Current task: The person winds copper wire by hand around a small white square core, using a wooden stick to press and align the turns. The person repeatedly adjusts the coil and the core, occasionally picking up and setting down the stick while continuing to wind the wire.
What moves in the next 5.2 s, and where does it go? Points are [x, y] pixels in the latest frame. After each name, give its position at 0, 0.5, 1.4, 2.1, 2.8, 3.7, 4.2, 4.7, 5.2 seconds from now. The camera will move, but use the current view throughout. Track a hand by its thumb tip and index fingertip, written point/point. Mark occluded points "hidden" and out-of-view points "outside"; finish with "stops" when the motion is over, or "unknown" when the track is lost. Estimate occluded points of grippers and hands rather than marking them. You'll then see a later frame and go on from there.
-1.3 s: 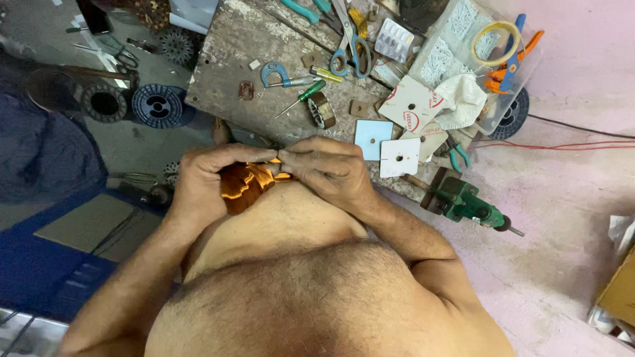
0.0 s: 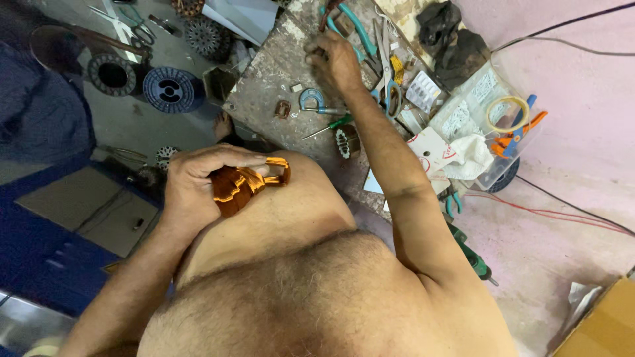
copper wire coil bundle: [246, 184] [242, 184] [247, 180] [305, 194] [355, 214] [362, 219] [364, 219] [362, 215] [359, 212]
short thin tie wire: hidden hidden hidden [338, 159] [378, 209] [384, 204] [387, 203] [389, 208] hidden
left hand: [261, 185]/[260, 161] [254, 180]/[256, 161] [254, 175]/[262, 157] [321, 192]/[326, 177] [366, 215]/[376, 203] [376, 225]/[394, 209] [378, 217]/[391, 208] [377, 221]/[388, 203] [376, 219]/[388, 202]
right hand: [308, 61]/[310, 49] [284, 37]/[280, 23] [286, 35]/[285, 25] [347, 147]/[345, 140] [384, 197]/[382, 188] [389, 207]/[390, 196] [392, 207]/[394, 199] [387, 219]/[391, 214] [384, 210]/[390, 196]

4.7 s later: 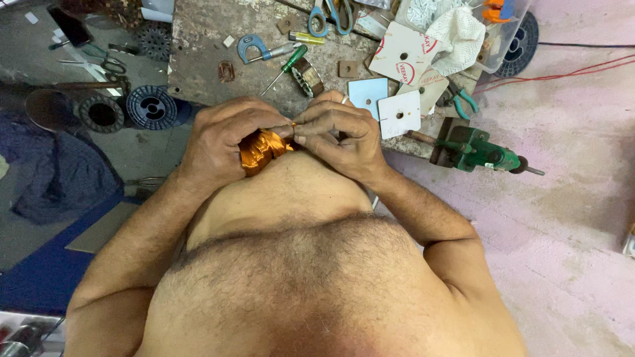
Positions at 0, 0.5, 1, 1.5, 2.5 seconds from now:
right hand: [298, 141]/[299, 133] [298, 133]/[298, 115] [295, 138]/[289, 116] [299, 140]/[279, 105] [293, 133]/[297, 105]

